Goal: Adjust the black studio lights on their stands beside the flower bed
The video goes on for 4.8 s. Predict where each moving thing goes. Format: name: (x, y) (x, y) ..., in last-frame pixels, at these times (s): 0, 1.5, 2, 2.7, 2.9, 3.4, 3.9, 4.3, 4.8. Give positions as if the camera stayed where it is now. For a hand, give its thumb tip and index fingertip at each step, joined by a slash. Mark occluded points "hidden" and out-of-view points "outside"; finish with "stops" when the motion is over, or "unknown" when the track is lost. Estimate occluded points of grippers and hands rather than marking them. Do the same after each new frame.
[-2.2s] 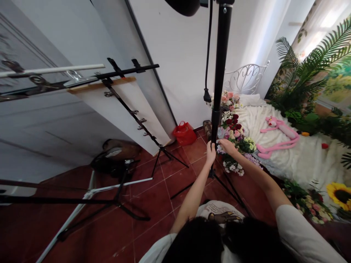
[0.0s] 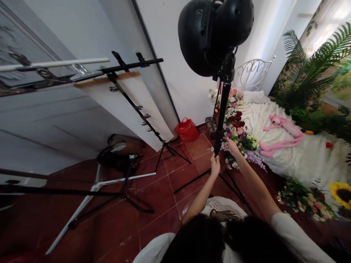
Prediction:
black dome studio lamp on stand: (227, 77) (231, 148) (231, 148) (231, 148) (231, 148) (231, 148) (231, 148) (231, 148) (224, 75)
right hand: (226, 138)/(224, 140) outside outside outside (316, 262)/outside (288, 230)/(293, 229) (244, 165)/(244, 164) (224, 140)/(224, 142) (224, 138)/(224, 137)

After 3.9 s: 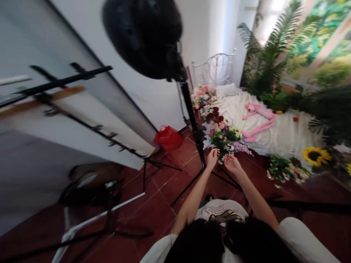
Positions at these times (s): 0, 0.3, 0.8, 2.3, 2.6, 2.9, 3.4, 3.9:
black dome studio lamp on stand: (182, 79) (182, 79) (179, 74) (178, 71) (175, 72) (175, 74) (259, 159) (259, 159)
left hand: (217, 150)/(219, 151) (196, 150)/(197, 149) (198, 147)/(195, 144) (198, 137)/(200, 138) (198, 137)/(200, 137) (200, 148)/(197, 144) (249, 168)/(250, 167) (311, 207)/(313, 208)
right hand: (228, 157)/(228, 155) (204, 138)/(205, 140) (203, 137)/(203, 136) (203, 135)/(204, 140) unknown

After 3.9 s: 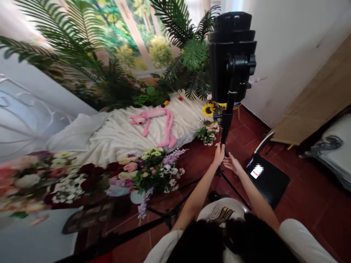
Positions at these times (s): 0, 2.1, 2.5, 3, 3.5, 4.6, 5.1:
black cylindrical LED studio light on stand: (231, 60) (227, 111) (230, 111) hidden hidden hidden hidden
left hand: (224, 145)/(225, 143) (212, 148)/(218, 145) (138, 193)/(144, 188) (84, 262)/(84, 261) (81, 259)/(82, 252) unknown
right hand: (230, 154)/(225, 158) (226, 158)/(226, 155) (180, 171)/(178, 171) (95, 230)/(98, 229) (100, 234)/(92, 237) outside (90, 235)/(94, 231)

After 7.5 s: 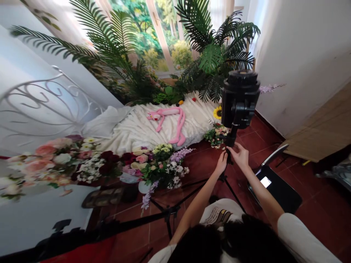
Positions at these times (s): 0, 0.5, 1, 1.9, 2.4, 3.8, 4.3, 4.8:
black dome studio lamp on stand: (90, 235) (90, 235) (90, 235) (90, 235) (90, 235) hidden outside outside
black cylindrical LED studio light on stand: (240, 101) (241, 67) (241, 69) hidden hidden hidden hidden hidden
right hand: (229, 148)/(231, 142) (234, 144)/(236, 137) (229, 164)/(234, 164) (178, 180)/(177, 178) (105, 213)/(107, 213) outside (97, 215)/(98, 218) (86, 220)/(105, 218)

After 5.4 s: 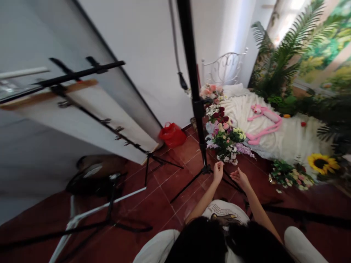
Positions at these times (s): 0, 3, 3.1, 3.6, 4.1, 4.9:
black dome studio lamp on stand: (194, 80) (194, 80) (194, 80) (194, 80) (194, 80) (199, 73)
left hand: (222, 163)/(222, 163) (300, 205)/(302, 210) (290, 199)/(291, 201) (222, 152)/(225, 154) (200, 150)/(200, 148) (203, 142)/(202, 138)
right hand: (237, 167)/(236, 172) (293, 228)/(297, 230) (283, 219)/(286, 220) (247, 170)/(246, 169) (217, 149)/(215, 149) (210, 141)/(208, 140)

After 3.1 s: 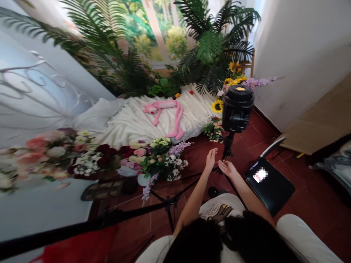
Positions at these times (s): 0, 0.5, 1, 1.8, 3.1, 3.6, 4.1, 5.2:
black dome studio lamp on stand: (77, 229) (77, 229) (77, 229) outside outside outside outside (64, 232)
left hand: (214, 150)/(217, 149) (141, 190)/(149, 185) (104, 234)/(107, 226) (93, 224)/(91, 220) (99, 224)/(92, 221) (96, 224)/(91, 221) (95, 225)/(89, 221) (224, 149)/(224, 145)
right hand: (224, 162)/(225, 160) (182, 168)/(180, 168) (133, 195)/(132, 198) (110, 204)/(104, 209) (98, 213)/(95, 208) (95, 210)/(102, 202) (93, 210)/(104, 203) (233, 156)/(229, 157)

